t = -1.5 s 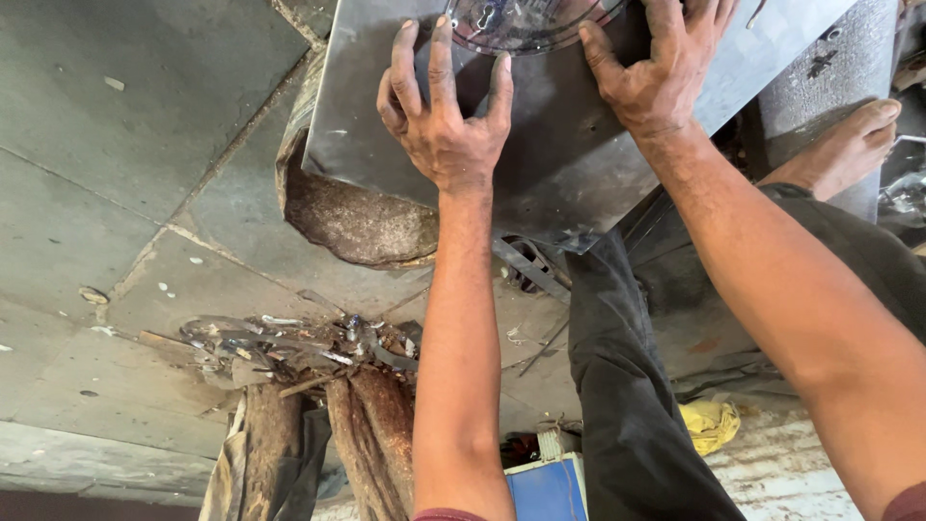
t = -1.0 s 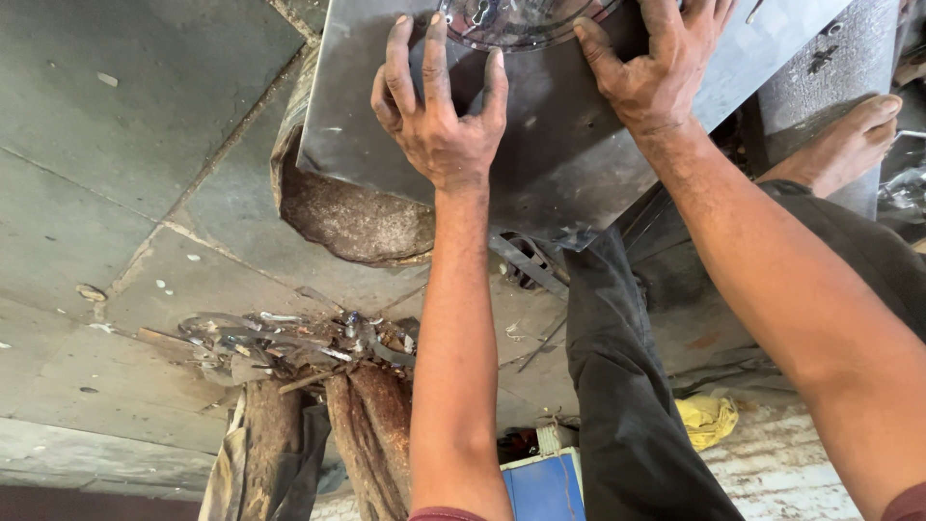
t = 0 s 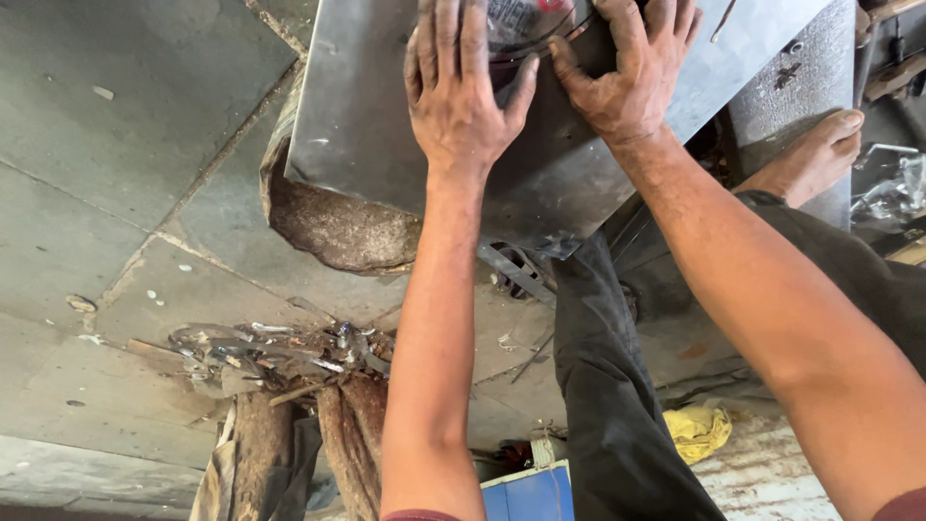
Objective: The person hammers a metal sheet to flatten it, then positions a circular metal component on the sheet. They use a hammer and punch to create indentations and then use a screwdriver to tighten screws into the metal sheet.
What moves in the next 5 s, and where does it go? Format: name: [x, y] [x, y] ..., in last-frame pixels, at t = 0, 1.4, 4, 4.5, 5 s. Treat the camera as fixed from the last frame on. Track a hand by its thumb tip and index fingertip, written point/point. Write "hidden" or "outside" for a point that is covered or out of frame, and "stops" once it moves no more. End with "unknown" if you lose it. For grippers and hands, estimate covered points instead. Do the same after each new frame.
heart-shaped metal plate with red logo: [521, 22] outside [547, 16] [559, 4] [663, 134]
pointed steel punch: [723, 20] [766, 5] hidden hidden outside
left hand: [529, 57]/outside [560, 44]/outside [560, 29]/outside [549, 22]/outside [609, 126]/[623, 88]
right hand: [571, 55]/[601, 8] [759, 12]/outside unknown

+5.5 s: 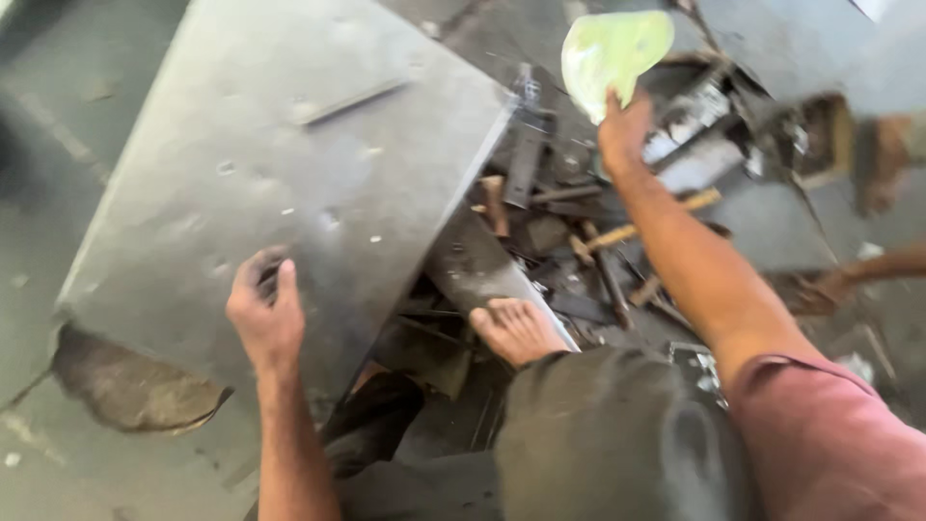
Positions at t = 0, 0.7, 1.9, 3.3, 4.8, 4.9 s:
heart-shaped metal plate with red logo: [613, 55] [523, 245] [523, 245] hidden hidden hidden
pointed steel punch: [354, 103] [354, 103] [245, 255] [360, 343] [364, 338] [367, 336]
ball-peen hammer with light wooden handle: [644, 223] [644, 223] [640, 234] [450, 299] stops
left hand: [288, 258]/[281, 246] [350, 201]/[345, 191] [280, 224]/[265, 217] [391, 311]/[392, 297] [384, 301]/[384, 310] [385, 299]/[385, 308]
right hand: [608, 88]/[614, 83] [598, 145]/[606, 140] [589, 236]/[599, 226] [443, 334]/[438, 320] [428, 351]/[427, 337] [428, 352]/[427, 338]

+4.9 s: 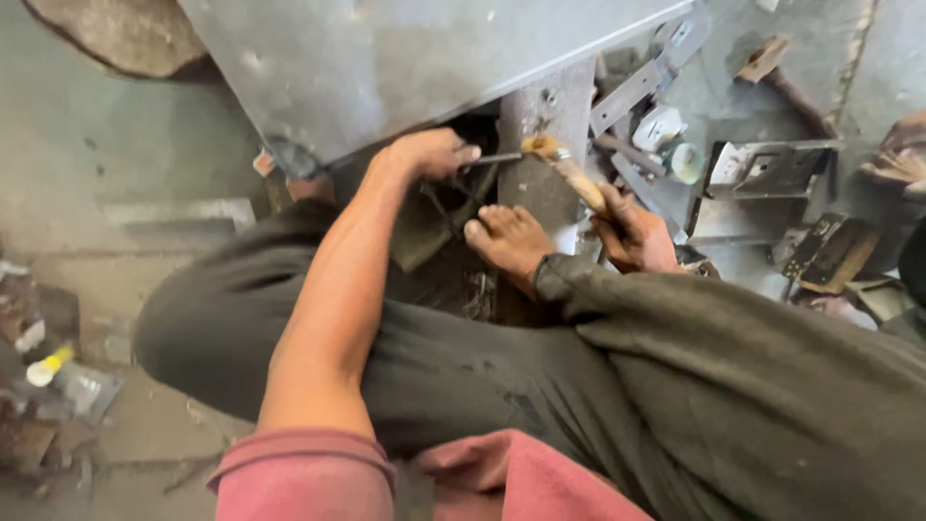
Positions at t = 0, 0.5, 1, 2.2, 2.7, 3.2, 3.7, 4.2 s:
large grey sheet-metal panel: [412, 36] [412, 36] [412, 36] outside outside stops
pointed steel punch: [486, 159] [481, 155] [480, 151] outside outside outside outside outside
ball-peen hammer with light wooden handle: [583, 185] [574, 188] [584, 179] outside outside outside outside outside
left hand: [472, 152]/[453, 165] [474, 147]/[452, 163] [468, 138]/[453, 147] outside outside outside outside outside
right hand: [480, 233]/[485, 220] [482, 234]/[488, 221] [488, 232]/[496, 220] outside outside [627, 45]/[627, 44] outside [719, 21]/outside

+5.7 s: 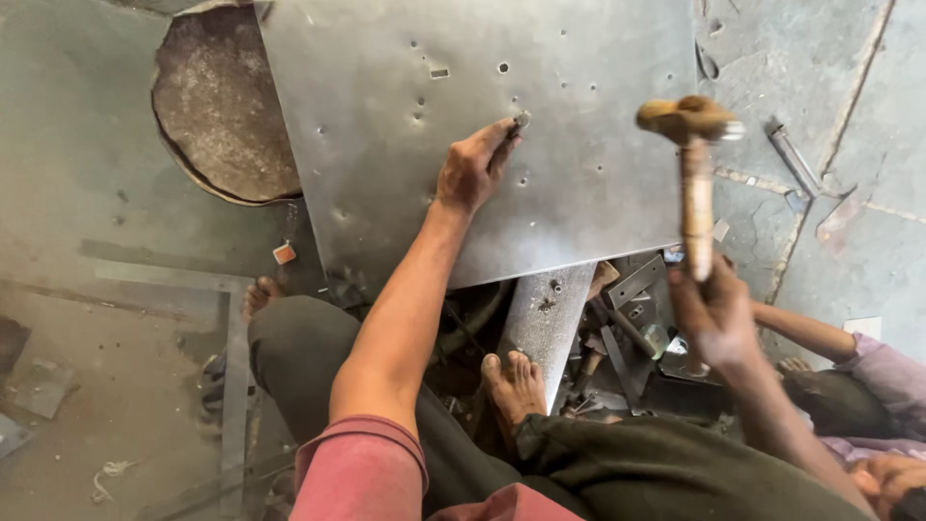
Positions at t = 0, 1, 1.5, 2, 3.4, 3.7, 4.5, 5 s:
large grey sheet-metal panel: [489, 113] [489, 113] [507, 146] [590, 147] [685, 267] [686, 264] [674, 264] [682, 281]
pointed steel punch: [517, 126] [657, 217] hidden hidden [661, 263] [688, 268] [695, 260] [695, 247]
ball-peen hammer with light wooden handle: [696, 203] [701, 189] [696, 348] [648, 375] stops
left hand: [514, 140]/[515, 126] [595, 194]/[568, 197] [491, 28]/outside [519, 45]/outside [722, 190]/[688, 153] [732, 185]/[686, 150] [669, 196]/[644, 180] [690, 222]/[670, 162]
right hand: [670, 275]/[667, 273] [643, 253]/[648, 229] [639, 344]/[660, 349] [624, 326]/[629, 326] [661, 298]/[666, 262] [692, 303]/[702, 266] [697, 329]/[718, 266] [721, 316]/[710, 298]

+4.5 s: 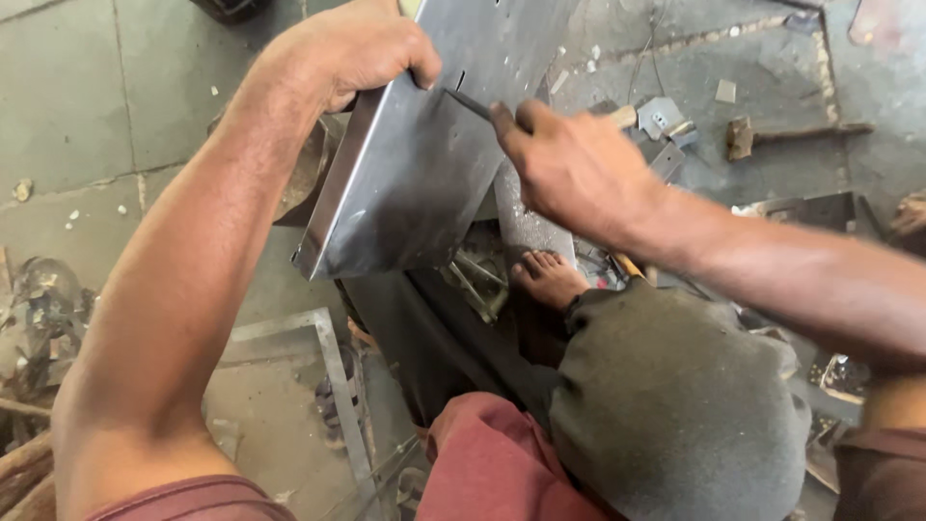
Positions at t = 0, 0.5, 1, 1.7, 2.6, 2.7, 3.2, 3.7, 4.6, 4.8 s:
large grey sheet-metal panel: [441, 116] [450, 123] [438, 114] [460, 115] [469, 137] [480, 141] [464, 155] [468, 147] [441, 144] [431, 141]
pointed steel punch: [480, 110] [479, 102] [482, 118] [495, 103] [512, 119] [549, 162] hidden hidden hidden hidden
left hand: [420, 78]/[406, 80] [431, 82]/[416, 58] [435, 74]/[428, 55] [464, 87]/[464, 56] [455, 98]/[457, 82] [453, 103]/[456, 103] [483, 135]/[486, 121] [445, 113]/[438, 56] [453, 70]/[407, 60] [444, 80]/[412, 83]
right hand: [538, 165]/[502, 105] [546, 143]/[539, 137] [497, 147]/[487, 128] [565, 147]/[539, 112] [538, 155]/[518, 136] [587, 193]/[572, 171] [653, 360]/[652, 356] [693, 333]/[700, 337] [530, 136]/[525, 131] [531, 127]/[528, 124]

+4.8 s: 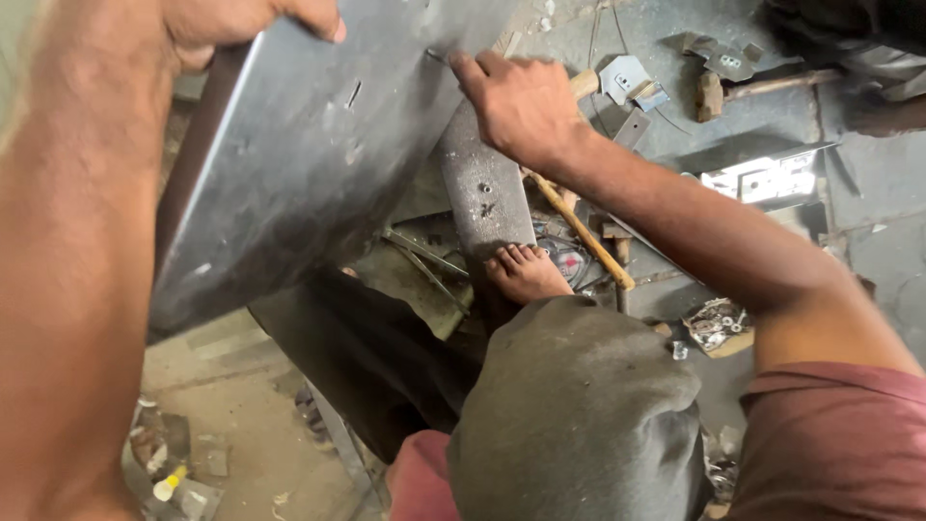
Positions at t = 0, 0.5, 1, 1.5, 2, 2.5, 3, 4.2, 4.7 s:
large grey sheet-metal panel: [333, 123] [383, 24] [345, 126] [347, 123] [339, 127] [343, 116] [335, 118] [357, 130] [352, 127]
thin screwdriver-like tool: [449, 64] [441, 56] [482, 75] [489, 50] [480, 46] [489, 40] [473, 40] [484, 60] [495, 56]
left hand: [335, 38]/[298, 44] [363, 91]/[376, 14] [322, 30]/[317, 13] [364, 6]/[342, 12] [352, 1]/[326, 2] outside outside/[347, 8] [384, 9]/[380, 24] [384, 10]/[381, 28]
right hand: [467, 78]/[465, 72] [440, 52]/[425, 59] [491, 116]/[494, 38] [497, 89]/[523, 52] [496, 23]/[482, 60] [500, 54]/[522, 47] [484, 66]/[509, 27] [523, 21]/[484, 59] [531, 30]/[507, 43]

